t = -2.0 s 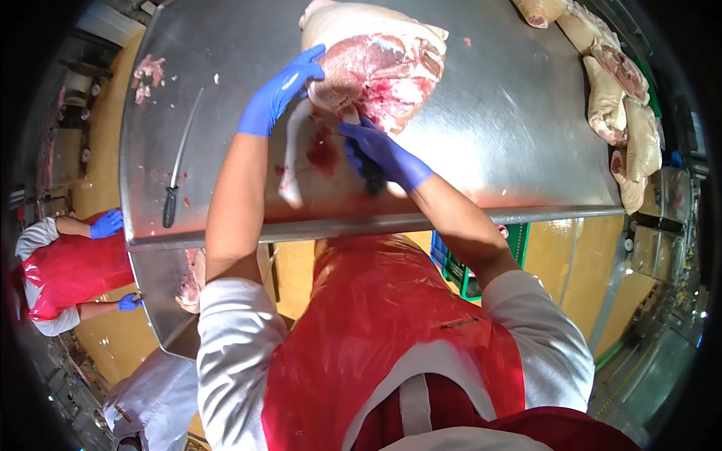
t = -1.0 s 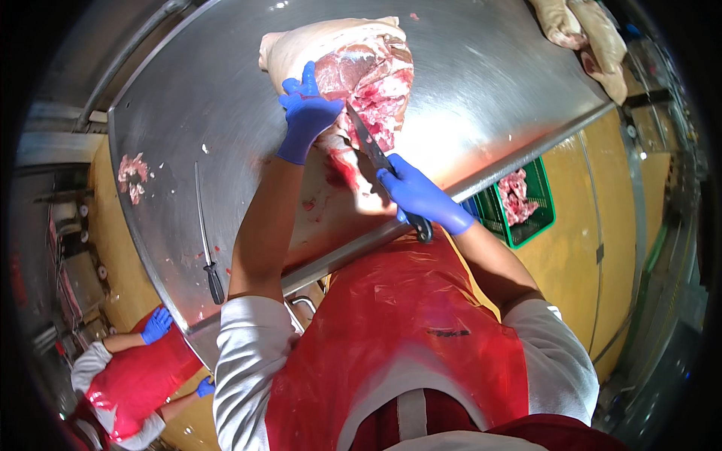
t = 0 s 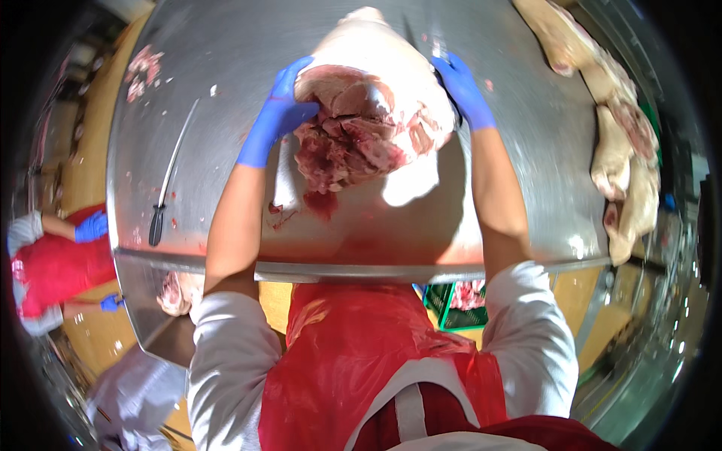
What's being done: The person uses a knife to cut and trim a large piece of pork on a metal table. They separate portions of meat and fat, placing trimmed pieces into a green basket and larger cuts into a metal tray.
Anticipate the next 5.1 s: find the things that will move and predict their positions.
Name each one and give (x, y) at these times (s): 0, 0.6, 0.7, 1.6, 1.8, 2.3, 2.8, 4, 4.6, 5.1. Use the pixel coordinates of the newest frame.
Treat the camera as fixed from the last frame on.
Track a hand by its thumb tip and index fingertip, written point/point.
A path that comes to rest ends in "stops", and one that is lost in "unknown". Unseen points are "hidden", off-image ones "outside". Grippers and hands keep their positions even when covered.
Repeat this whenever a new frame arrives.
large skin-on pork leg with exposed meat: (370, 104) (347, 171) (349, 171) (346, 171) (352, 170) (358, 167) (360, 169) (342, 180) stops
black-handled knife: (444, 73) (370, 184) (369, 209) (373, 211) (389, 226) (511, 211) (457, 207) (383, 239) (402, 270) (356, 222)
left hand: (316, 100)/(313, 61) (303, 153)/(324, 120) (305, 148)/(325, 117) (318, 147)/(331, 106) (320, 137)/(333, 100) (351, 174)/(315, 146) (325, 163)/(332, 153) (303, 174)/(302, 176) (318, 176)/(308, 173) (308, 179)/(299, 185)
right hand: (438, 58)/(440, 61) (408, 209)/(376, 169) (416, 227)/(374, 191) (366, 223)/(349, 184) (381, 235)/(359, 199) (503, 219)/(481, 167) (460, 233)/(458, 186) (363, 227)/(339, 188) (400, 284)/(382, 241) (364, 245)/(347, 192)

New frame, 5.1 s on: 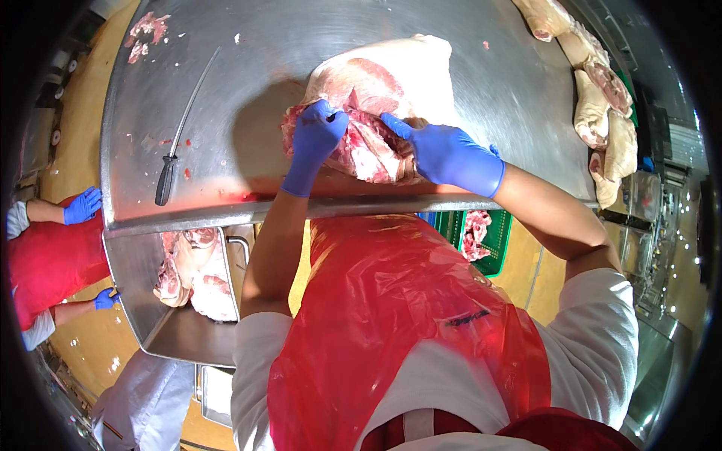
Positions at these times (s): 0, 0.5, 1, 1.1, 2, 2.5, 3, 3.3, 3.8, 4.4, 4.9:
large skin-on pork leg with exposed meat: (375, 107) (379, 105) (380, 110) (381, 115) (384, 123) (379, 127) (379, 121) (387, 124) (379, 113) (378, 123) (379, 127)
black-handled knife: (400, 141) (425, 162) (459, 114) (444, 124) (525, 39) (430, 178) (496, 230) (487, 199) (547, 200) (490, 195) (472, 111)
left hand: (340, 113)/(331, 120) (353, 115)/(345, 119) (371, 146)/(360, 144) (366, 153)/(361, 151) (386, 152)/(365, 131) (372, 144)/(343, 134) (356, 144)/(327, 135) (363, 144)/(334, 133) (365, 113)/(339, 95) (372, 154)/(339, 130) (367, 145)/(329, 115)
right hand: (411, 162)/(390, 115) (404, 166)/(383, 134) (457, 131)/(457, 103) (441, 148)/(445, 104) (596, 19)/(582, 17) (505, 164)/(474, 163) (565, 273)/(539, 244) (534, 210)/(525, 210) (606, 220)/(577, 199) (612, 249)/(568, 227) (550, 58)/(534, 80)

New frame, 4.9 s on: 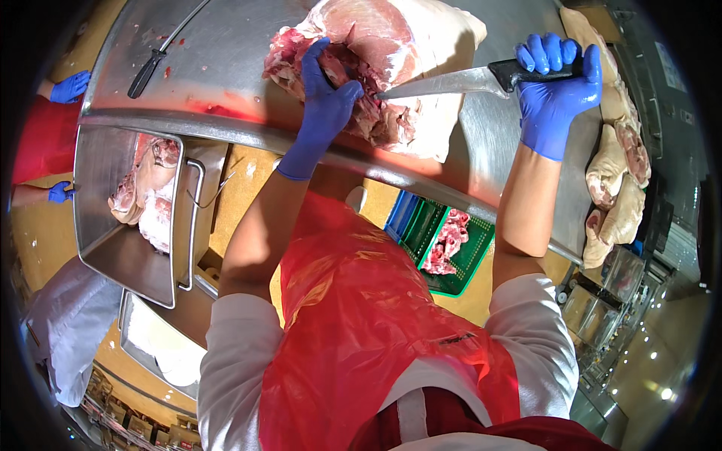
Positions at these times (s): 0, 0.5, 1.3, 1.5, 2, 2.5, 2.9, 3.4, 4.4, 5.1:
large skin-on pork leg with exposed meat: (378, 70) (377, 69) (381, 68) (379, 65) (386, 69) (387, 81) (390, 69) (404, 33) (409, 39) (408, 40)
black-handled knife: (491, 77) (435, 74) (478, 140) (436, 128) (450, 195) (421, 205) (448, 191) (435, 117) (429, 152) (391, 163)
meaty pork bone: hidden hidden hidden hidden hidden hidden hidden (349, 36) (342, 53) (286, 54)
left hand: (357, 85)/(328, 41) (352, 91)/(330, 48) (346, 91)/(321, 51) (349, 96)/(334, 53) (340, 98)/(324, 57) (343, 114)/(322, 79) (357, 69)/(347, 43) (363, 38)/(345, 10) (339, 54)/(326, 25) (285, 44)/(286, 32)
right hand: (595, 48)/(572, 66) (445, 79)/(464, 102) (580, 170)/(549, 181) (542, 158)/(517, 181) (433, 256)/(458, 246) (426, 265)/(440, 258) (441, 232)/(453, 225) (449, 158)/(443, 123) (416, 173)/(423, 165) (393, 174)/(397, 165)

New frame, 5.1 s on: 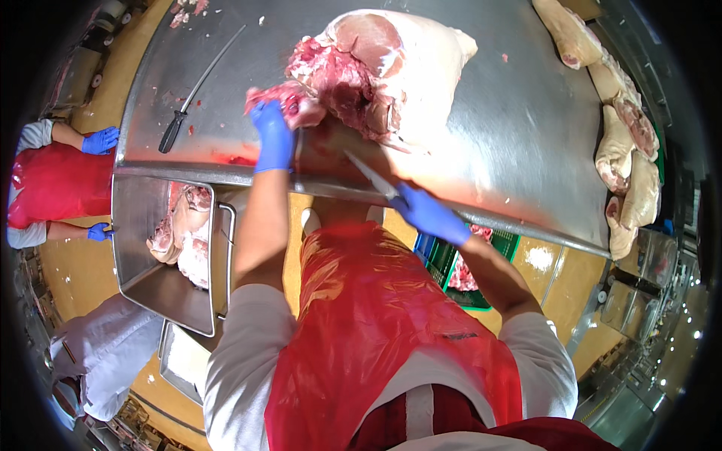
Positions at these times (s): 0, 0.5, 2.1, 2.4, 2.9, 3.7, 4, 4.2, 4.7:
large skin-on pork leg with exposed meat: (384, 77) (384, 77) (382, 78) (391, 84) (321, 83) (182, 262) (186, 254) (170, 249) (170, 249)
black-handled knife: (386, 188) (450, 108) (508, 141) stops
meaty pork bone: (288, 105) (309, 123) hidden hidden hidden hidden hidden hidden hidden
left hand: (285, 96)/(284, 85) (297, 118)/(304, 88) (335, 43)/(343, 52) (337, 76)/(349, 72) (271, 135)/(239, 96) (155, 306)/(166, 287) (171, 294)/(177, 283) (168, 268)/(172, 263) (193, 132)/(174, 117)
right hand: (395, 198)/(398, 190) (440, 120)/(437, 132) (460, 125)/(460, 116) (462, 86)/(443, 86) (368, 22)/(357, 24) (138, 241)/(147, 240) (154, 245)/(155, 243) (164, 251)/(167, 244) (393, 179)/(406, 132)

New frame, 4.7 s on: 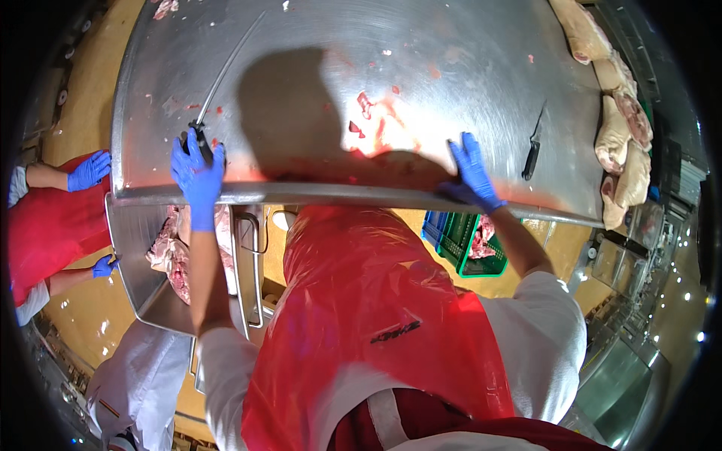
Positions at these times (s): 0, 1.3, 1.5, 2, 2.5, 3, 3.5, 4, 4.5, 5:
honing steel with black handle: (218, 85) (154, 130) (149, 140) (163, 122) (158, 126) (153, 131) (148, 126) (142, 129) (142, 131) (148, 116)
small red meat scraps: (361, 115) (230, 6) (195, 14) stops
left hand: (218, 145)/(192, 130) (165, 189)/(158, 186) (165, 200)/(158, 195) (171, 190)/(165, 184) (175, 194)/(169, 188) (174, 189)/(167, 186) (171, 179)/(162, 176) (173, 181)/(165, 180) (173, 181)/(166, 181) (163, 154)/(142, 153)
right hand: (440, 181)/(454, 139) (232, 20)/outside (243, 4)/outside (244, 42)/(259, 20) (279, 153)/(296, 102) (279, 34)/(297, 15) (185, 34)/(196, 10) (182, 123)/(174, 87) (173, 137)/(157, 107) (338, 68)/(348, 48)

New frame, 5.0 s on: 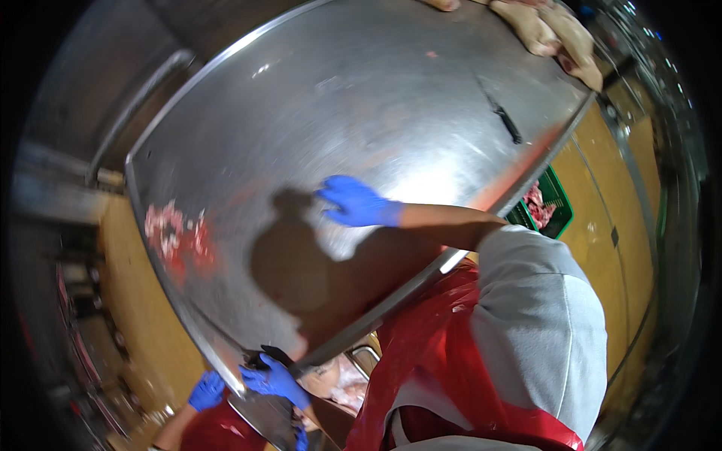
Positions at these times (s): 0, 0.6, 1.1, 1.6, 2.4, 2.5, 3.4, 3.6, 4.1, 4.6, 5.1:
black-handled knife: (499, 109) (504, 103) (514, 100) stops
long metal meat hook: hidden hidden hidden (380, 341) (426, 232) (420, 242) outside (444, 4) (475, 116) (463, 32) outside
skin-on pork leg with shank: (442, 3) (442, 3) (442, 3) (442, 3) (442, 3) (442, 3) outside outside (441, 72) (425, 96) (316, 166)
left hand: (260, 354)/(242, 363) (493, 180)/(495, 172) (432, 274)/(433, 272) (373, 347)/(384, 345) (379, 159)/(405, 186) (391, 190)/(422, 214) (425, 255)/(407, 250) (432, 220)/(416, 214) (474, 120)/(473, 128) (476, 72)/(454, 54) (309, 221)/(280, 237)
right hand: (331, 211)/(324, 191) (506, 116)/(507, 112) (511, 106)/(510, 99) (463, 166)/(457, 162) (449, 271)/(441, 270) (441, 295)/(438, 297) (436, 19)/(436, 19) (445, 34)/(447, 35) (520, 178)/(518, 168) (478, 98)/(475, 90) (470, 2)/(472, 5)

